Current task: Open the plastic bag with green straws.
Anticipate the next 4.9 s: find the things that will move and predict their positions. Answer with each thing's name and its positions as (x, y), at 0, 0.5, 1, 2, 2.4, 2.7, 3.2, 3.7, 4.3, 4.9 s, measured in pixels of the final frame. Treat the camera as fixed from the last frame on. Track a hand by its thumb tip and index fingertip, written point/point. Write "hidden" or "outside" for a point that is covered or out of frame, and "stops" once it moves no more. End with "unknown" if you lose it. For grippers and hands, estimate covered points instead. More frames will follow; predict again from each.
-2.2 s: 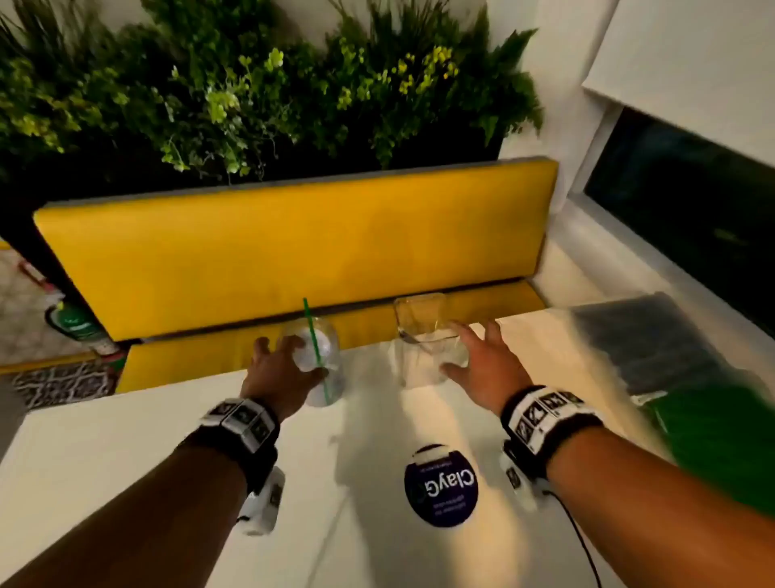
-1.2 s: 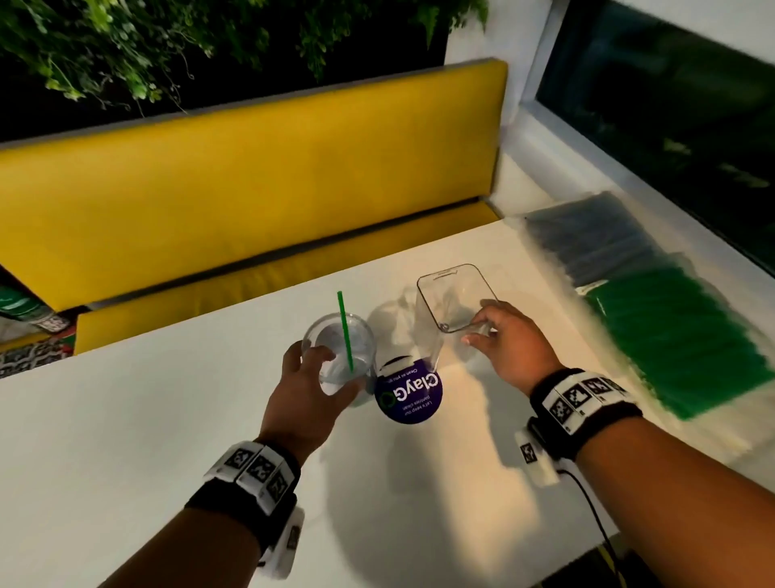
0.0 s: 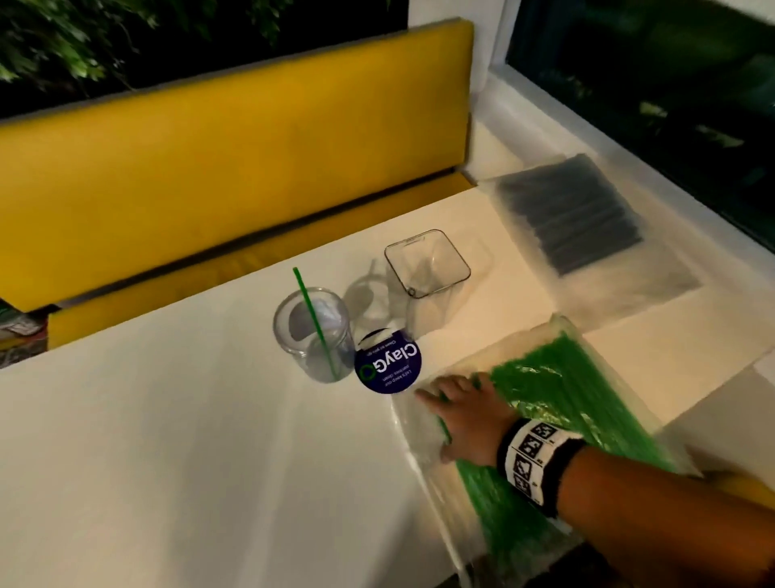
plastic bag of green straws: hidden hidden hidden (418, 432) (420, 423) (420, 413) (429, 402) (434, 402) stops

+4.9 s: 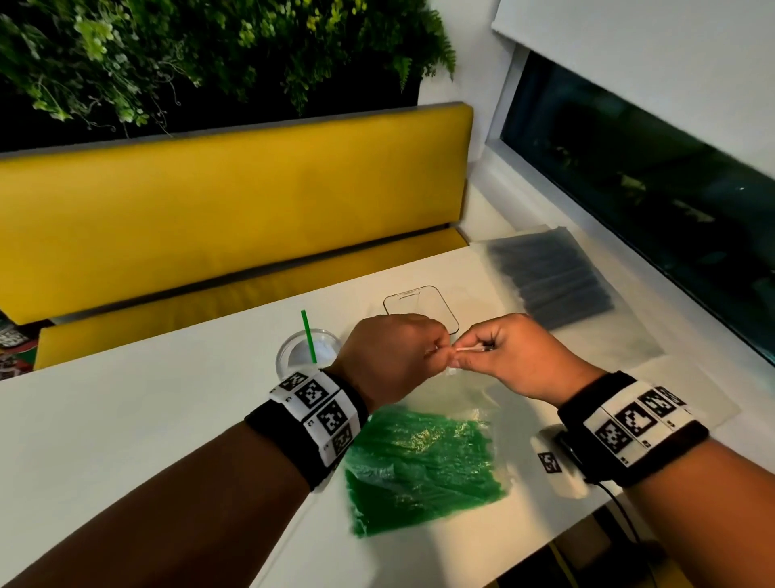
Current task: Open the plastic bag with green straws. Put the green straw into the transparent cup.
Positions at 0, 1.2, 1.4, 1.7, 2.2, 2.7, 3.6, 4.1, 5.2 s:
plastic bag of green straws: (424, 446) (420, 448) (420, 451) (418, 450) (421, 449) (425, 418) (429, 480) (431, 467) (397, 485)
left hand: (449, 348)/(439, 349) (418, 350)/(412, 351) (419, 353)/(413, 356) (407, 352)/(400, 357) (404, 358)/(405, 355) (430, 456)/(425, 458) (427, 431)/(424, 413) (420, 450)/(400, 418) (424, 443)/(406, 447)
right hand: (451, 362)/(449, 356) (457, 359)/(454, 353) (450, 357)/(445, 354) (497, 355)/(493, 351) (437, 363)/(433, 368) (461, 313)/(458, 320) (406, 405)/(409, 361) (450, 410)/(435, 399) (449, 432)/(414, 421)

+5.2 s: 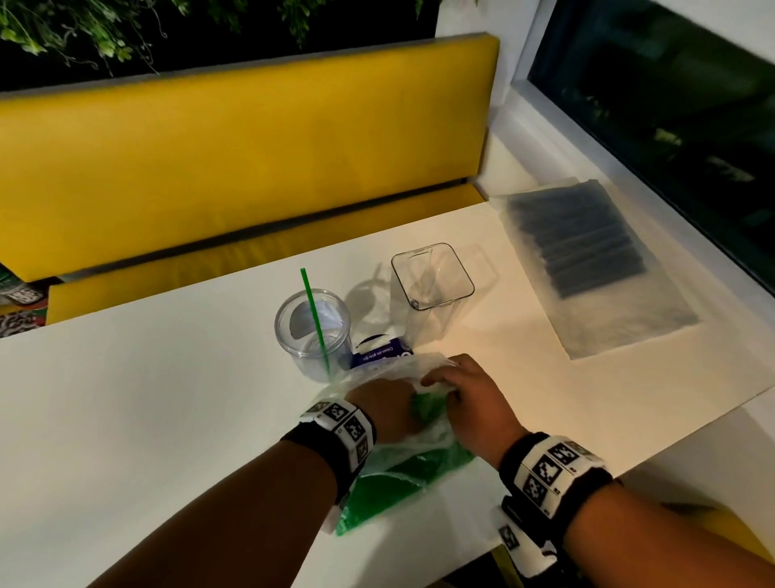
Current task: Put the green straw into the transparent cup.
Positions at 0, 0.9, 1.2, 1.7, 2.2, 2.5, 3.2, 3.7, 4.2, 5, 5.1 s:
plastic bag of green straws: (402, 451) (403, 438) (409, 436) (388, 440) (383, 442) (389, 451) (403, 450) (394, 452) (382, 453) (375, 456) (375, 457)
bunch of green straws: (426, 407) (427, 388) (429, 385) (191, 211) (303, 307) (303, 307) (303, 307) (303, 307) (303, 307) hidden hidden
bunch of green straws: hidden hidden hidden hidden hidden hidden (429, 414) (421, 412) (226, 247) hidden hidden
left hand: (432, 410)/(412, 413) (425, 418)/(423, 405) (417, 412)/(424, 399) (254, 188)/(245, 184) (296, 305)/(238, 258) (408, 400)/(407, 415) (424, 414)/(420, 414) (423, 422)/(430, 417) (236, 197)/(224, 191) (335, 294)/(330, 264) (320, 283)/(320, 257)
right hand: (459, 399)/(422, 387) (451, 392)/(419, 360) (463, 402)/(428, 375) (451, 405)/(423, 389) (446, 407)/(418, 387) (442, 417)/(402, 391) (457, 414)/(424, 384) (460, 410)/(412, 384) (453, 408)/(422, 386) (452, 413)/(416, 390) (452, 413)/(417, 391)

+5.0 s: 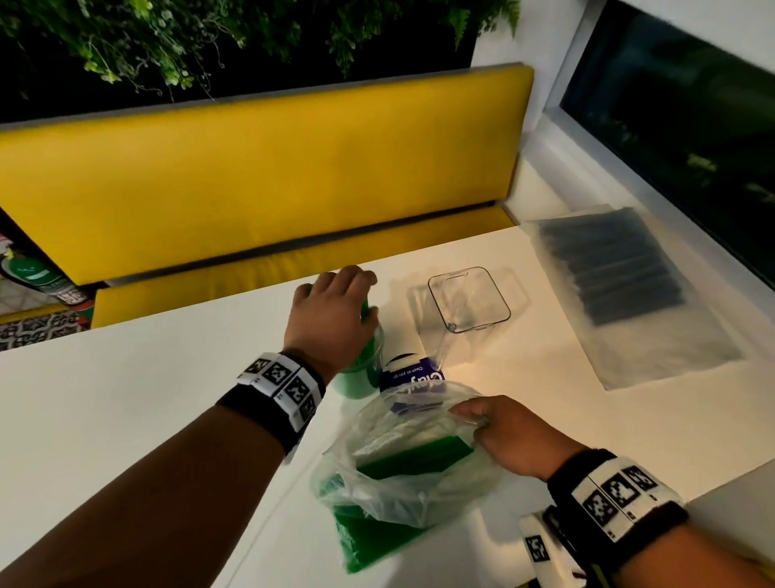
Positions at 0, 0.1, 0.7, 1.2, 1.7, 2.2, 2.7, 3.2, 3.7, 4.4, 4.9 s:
plastic bag of green straws: (406, 476) (406, 478) (419, 480) (421, 481) (428, 476) (417, 474) (413, 478) (411, 481) (413, 483) (425, 479) (413, 472)
bunch of green straws: hidden hidden hidden (455, 443) (465, 432) (296, 273) hidden hidden hidden hidden hidden
left hand: (375, 313)/(371, 283) (361, 301)/(362, 277) (443, 432)/(444, 432) (455, 441)/(450, 449) (462, 440)/(459, 438) (307, 240)/(304, 238) (355, 292)/(302, 231) (356, 297)/(355, 285) (394, 315)/(394, 297) (456, 449)/(448, 462) (454, 437)/(441, 445)
right hand: (485, 438)/(448, 412) (485, 438)/(449, 413) (478, 432)/(433, 404) (489, 431)/(446, 406) (497, 426)/(460, 403) (496, 438)/(458, 418) (495, 439)/(458, 421) (491, 439)/(452, 423) (477, 436)/(451, 421) (487, 435)/(457, 428) (483, 430)/(443, 410)

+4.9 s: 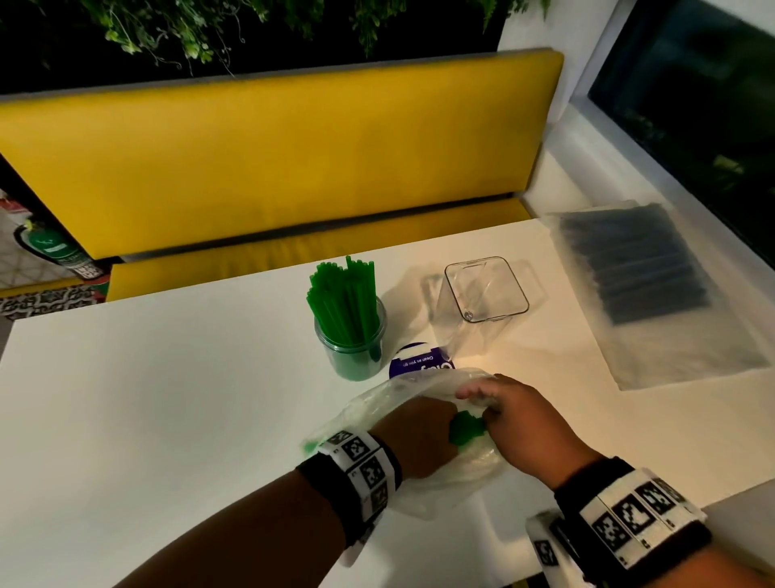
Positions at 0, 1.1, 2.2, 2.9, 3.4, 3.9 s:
plastic bag of green straws: (421, 461) (413, 463) (415, 468) (422, 468) (419, 468) (408, 470)
bunch of green straws: (465, 428) (314, 243) hidden hidden hidden hidden
left hand: (464, 428)/(450, 435) (329, 202)/(314, 192) (364, 271)/(364, 268) (451, 433)/(457, 431) (472, 446)/(439, 469) (442, 450)/(432, 457)
right hand: (495, 423)/(454, 400) (500, 435)/(467, 426) (499, 438)/(466, 432) (481, 437)/(443, 417) (473, 438)/(446, 428) (447, 413)/(434, 416)

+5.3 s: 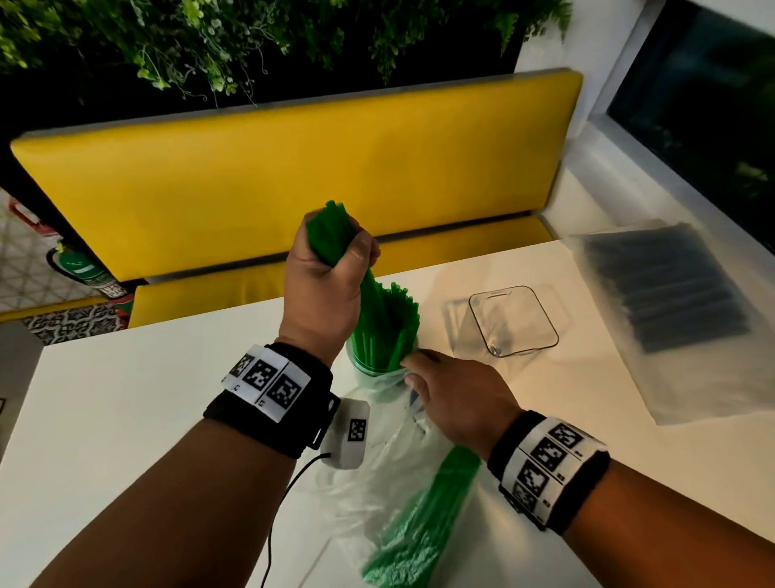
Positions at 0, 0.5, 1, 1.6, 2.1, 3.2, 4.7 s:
plastic bag of green straws: (402, 491) (388, 481) (383, 486) (380, 497) (428, 519) (436, 521) (445, 519)
bunch of green straws: hidden hidden hidden hidden hidden (444, 504) (325, 287)
left hand: (363, 239)/(357, 238) (425, 324)/(419, 253) (394, 330)/(400, 281) (395, 335)/(408, 310) (461, 473)/(463, 463) (480, 494)/(486, 476) (329, 238)/(326, 246)
right hand: (410, 376)/(407, 372) (404, 379)/(403, 368) (401, 376)/(403, 365) (401, 389)/(406, 349) (462, 455)/(453, 403) (482, 468)/(471, 454) (395, 360)/(407, 365)

